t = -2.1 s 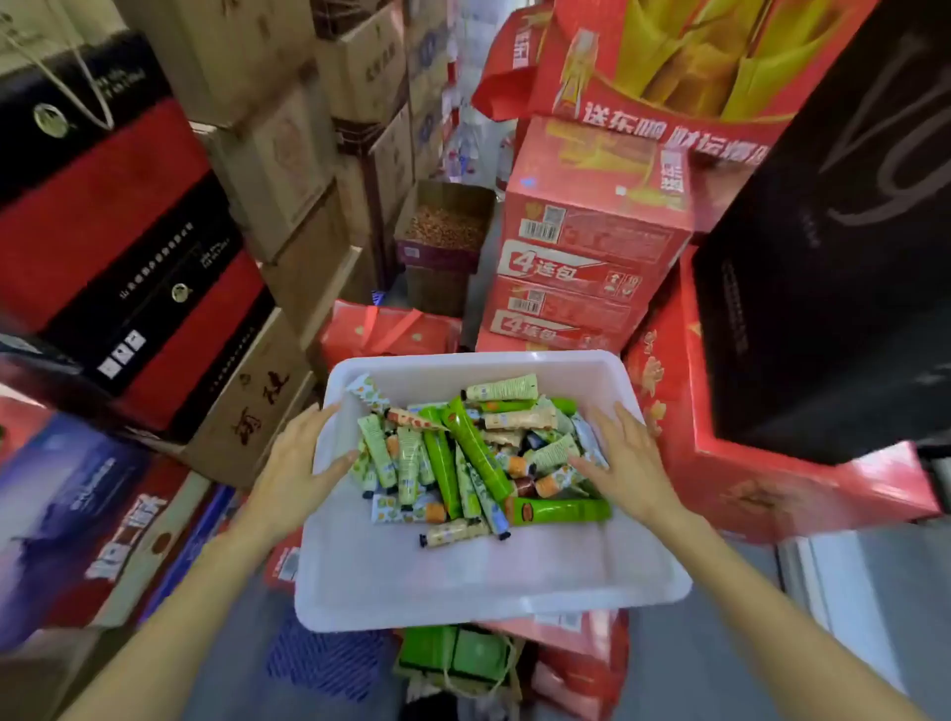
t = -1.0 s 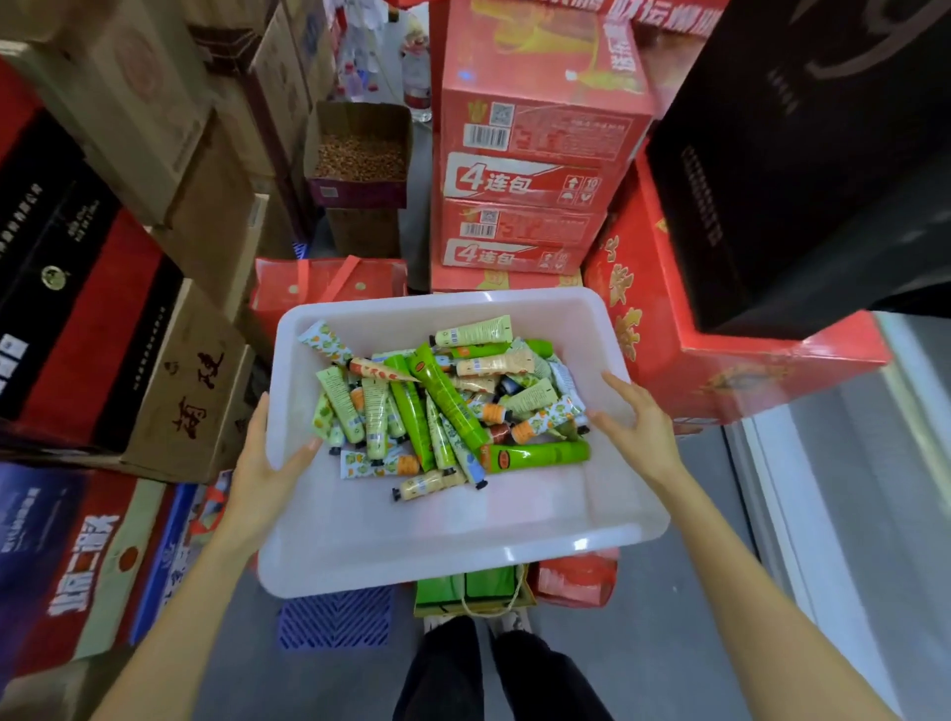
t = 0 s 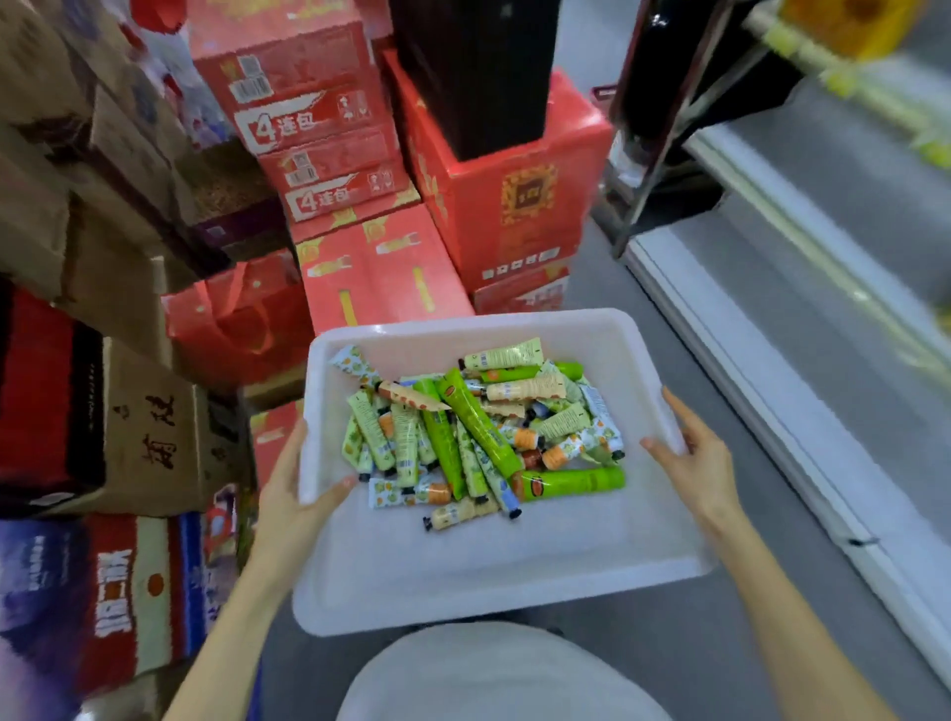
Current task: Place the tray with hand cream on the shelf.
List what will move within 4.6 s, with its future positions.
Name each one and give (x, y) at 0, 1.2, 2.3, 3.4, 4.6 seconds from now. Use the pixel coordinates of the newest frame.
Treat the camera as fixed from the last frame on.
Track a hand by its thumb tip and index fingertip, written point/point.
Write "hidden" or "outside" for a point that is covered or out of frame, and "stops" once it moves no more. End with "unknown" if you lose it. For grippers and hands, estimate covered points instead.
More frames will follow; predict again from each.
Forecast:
white plastic tray: (498, 468) outside hidden hidden hidden
left hand: (355, 476)/(309, 413) outside unknown

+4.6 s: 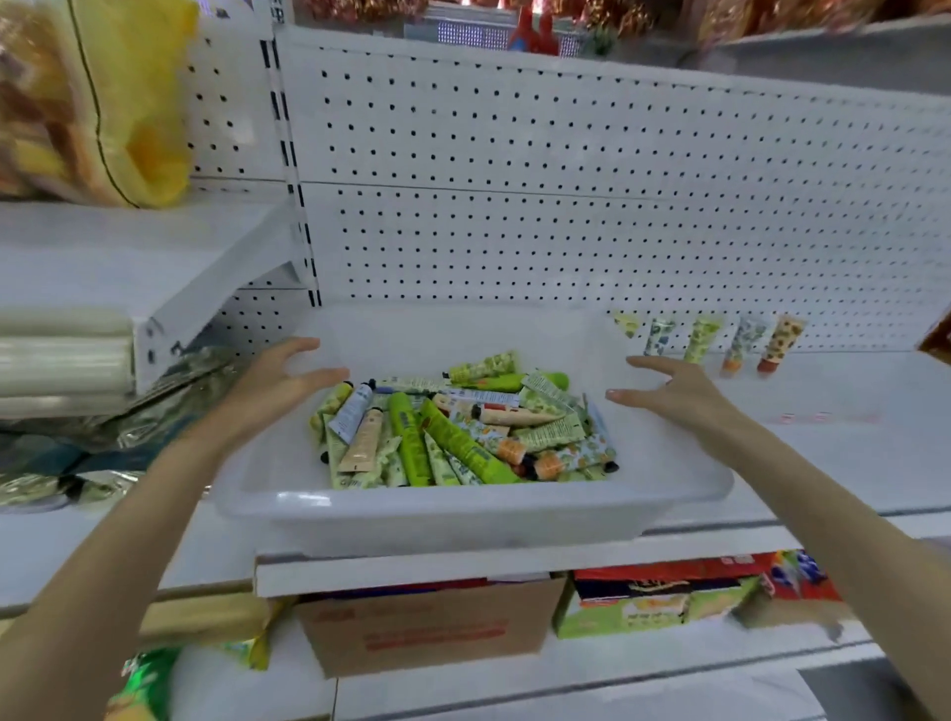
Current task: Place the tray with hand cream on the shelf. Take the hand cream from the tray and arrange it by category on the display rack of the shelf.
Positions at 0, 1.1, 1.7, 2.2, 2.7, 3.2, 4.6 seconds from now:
white plastic tray: (473, 431) (477, 398) stops
beige strawberry-print hand cream tube: (516, 416) (516, 416) (488, 352) (485, 348) (489, 343) (440, 315) (447, 334)
light blue orange-print hand cream tube: (484, 437) (484, 437) (484, 437) (484, 437) (484, 437) (484, 437) (463, 348)
left hand: (348, 366)/(325, 334) (406, 318)/(379, 296) (470, 337)/(474, 348) (467, 352)/(474, 359) (465, 362)/(465, 365) (432, 335)/(431, 338) (439, 352)/(446, 346)
right hand: (608, 387)/(625, 353) (547, 346)/(549, 329) (496, 366)/(500, 361) (481, 367)/(478, 345) (494, 357)/(492, 344) (481, 370)/(485, 378) (472, 334)/(470, 335)

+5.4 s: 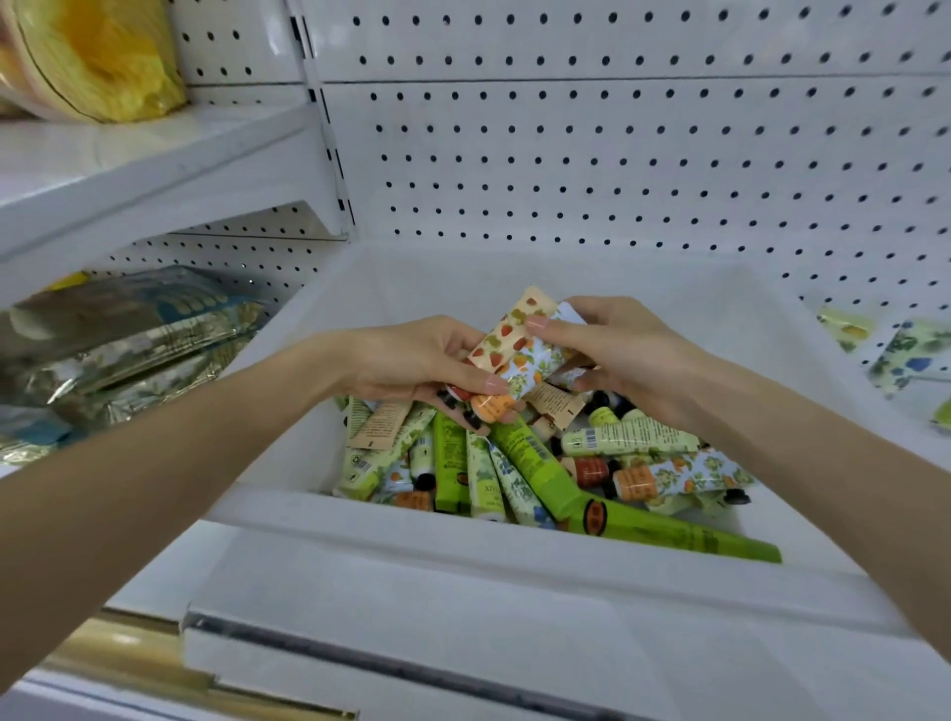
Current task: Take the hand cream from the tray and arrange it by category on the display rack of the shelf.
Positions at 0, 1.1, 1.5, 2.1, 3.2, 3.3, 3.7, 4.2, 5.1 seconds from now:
beige strawberry-print hand cream tube: (502, 339) (444, 285) (430, 263) (428, 260) (469, 313) (468, 310) (474, 309) (449, 274) (442, 247)
light blue orange-print hand cream tube: (528, 364) (477, 295) (466, 267) (463, 261) hidden hidden hidden (495, 291) hidden
large bright green hand cream tube: (535, 465) (526, 443) (527, 444) (545, 369) (519, 321) (519, 318) (503, 313) (476, 273) (484, 249)
left hand: (501, 390)/(519, 387) (473, 319)/(484, 313) (462, 291)/(473, 286) (465, 283)/(475, 274) (495, 378)/(514, 350) (495, 376)/(516, 347) (503, 386)/(517, 354) (489, 338)/(487, 331) (499, 297)/(491, 294)
right hand: (522, 322)/(520, 328) (499, 440)/(534, 448) (501, 421)/(520, 436) (518, 362)/(533, 374) (530, 276)/(511, 287) (532, 272)/(517, 272) (529, 272)/(524, 265) (553, 298)/(565, 307) (529, 393)/(567, 399)

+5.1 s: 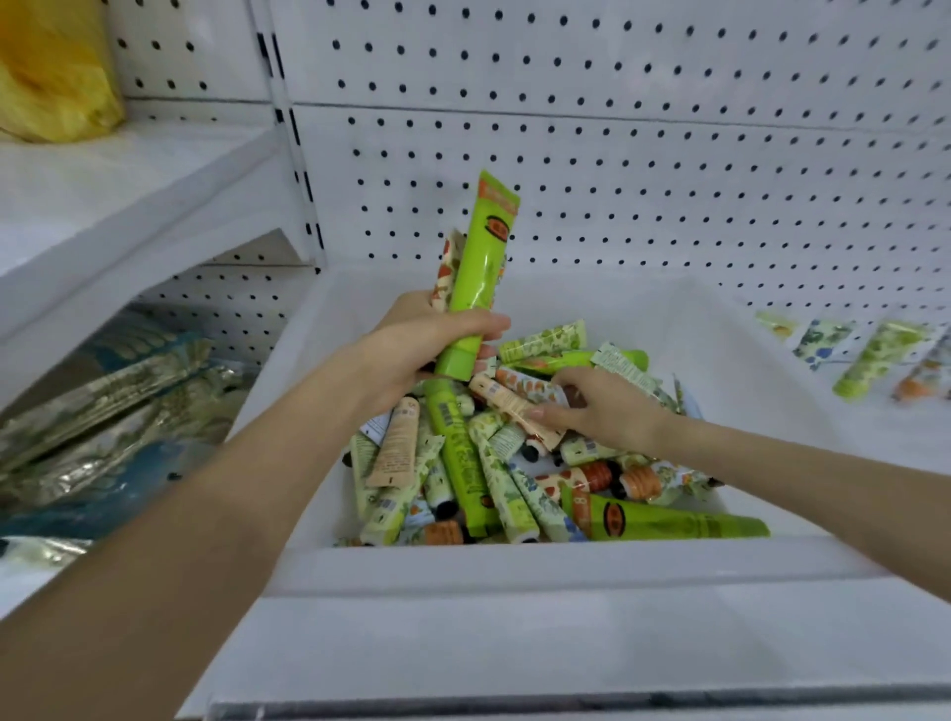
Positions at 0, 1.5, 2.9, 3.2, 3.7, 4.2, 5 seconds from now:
beige strawberry-print hand cream tube: (446, 277) (485, 295) outside outside outside outside outside
large bright green hand cream tube: (478, 275) (508, 309) outside outside outside outside outside
light blue orange-print hand cream tube: (532, 388) (564, 349) outside outside outside outside outside
left hand: (510, 324)/(492, 320) (537, 383)/(527, 354) outside outside outside outside outside
right hand: (528, 410)/(566, 411) (553, 315)/(560, 317) outside outside outside outside outside

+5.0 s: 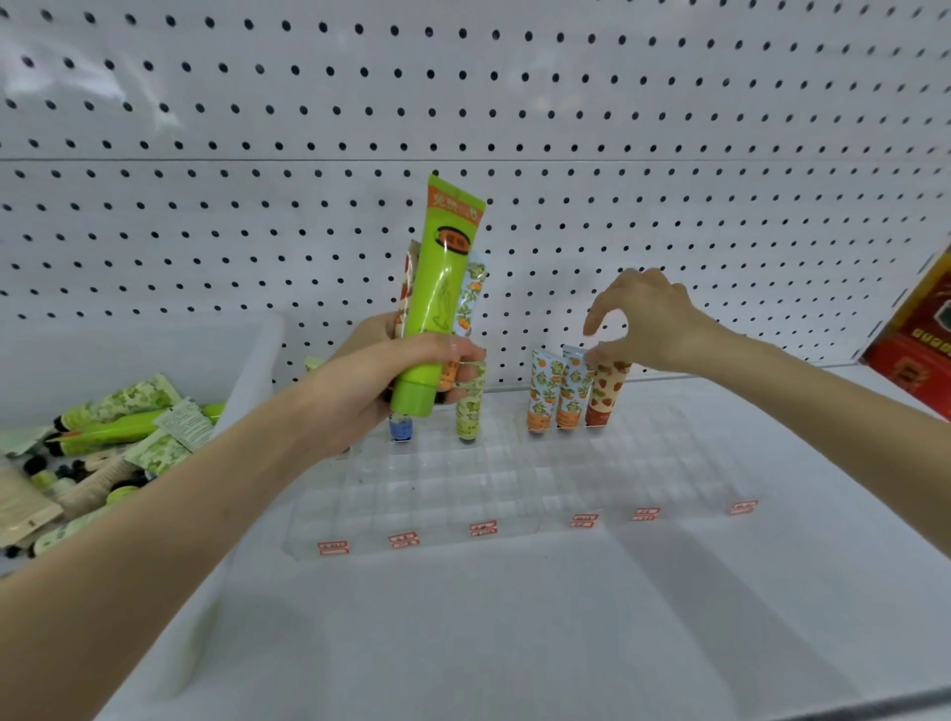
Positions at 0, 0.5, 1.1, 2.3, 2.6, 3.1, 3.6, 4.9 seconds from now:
beige strawberry-print hand cream tube: (407, 294) (453, 297) (404, 304) (423, 321) (460, 338) (546, 433) (741, 286) (625, 384)
light blue orange-print hand cream tube: (465, 315) (497, 356) (598, 384) (581, 402) stops
large bright green hand cream tube: (437, 294) (473, 321) (442, 309) (473, 314) (512, 345) (567, 488) (598, 488) (574, 483)
left hand: (483, 358)/(478, 341) (495, 399)/(512, 376) (447, 299)/(465, 326) (468, 333)/(488, 336) (499, 377)/(517, 368) (579, 513)/(588, 494) (629, 513)/(628, 494) (630, 507)/(612, 486)
right hand: (583, 355)/(586, 330) (510, 325)/(507, 325) (611, 364)/(622, 356) (607, 388)/(623, 372) (583, 336)/(579, 320) (568, 443)/(583, 441) (811, 264)/(765, 259) (640, 378)/(651, 374)

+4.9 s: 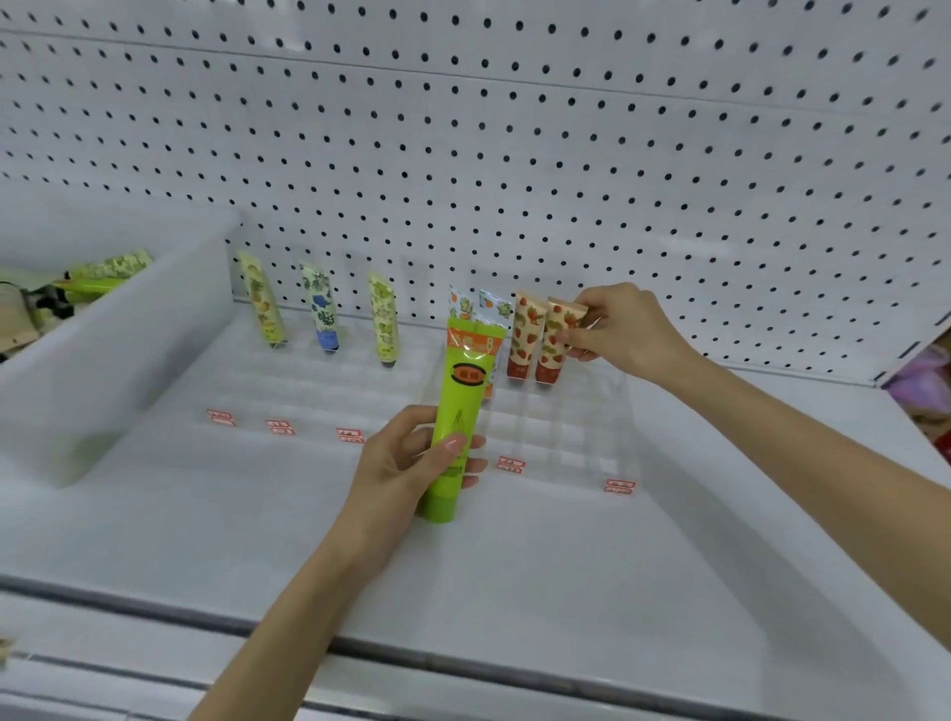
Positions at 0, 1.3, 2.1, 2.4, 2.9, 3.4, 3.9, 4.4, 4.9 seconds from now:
large bright green hand cream tube: (458, 419) (581, 437) (639, 319) (645, 318) (636, 331) (621, 345) (621, 345) (621, 345) hidden
left hand: (460, 440)/(466, 422) (588, 462)/(580, 434) (553, 508)/(530, 444) (551, 507)/(528, 433) (550, 504)/(526, 440) (549, 469)/(524, 395) (226, 414)/(234, 306) outside outside
right hand: (560, 335)/(569, 332) (596, 393)/(583, 382) (645, 291)/(648, 282) (650, 289)/(653, 280) (636, 314)/(641, 299) (671, 321)/(680, 291) (419, 362)/(439, 238) outside outside/(29, 218)

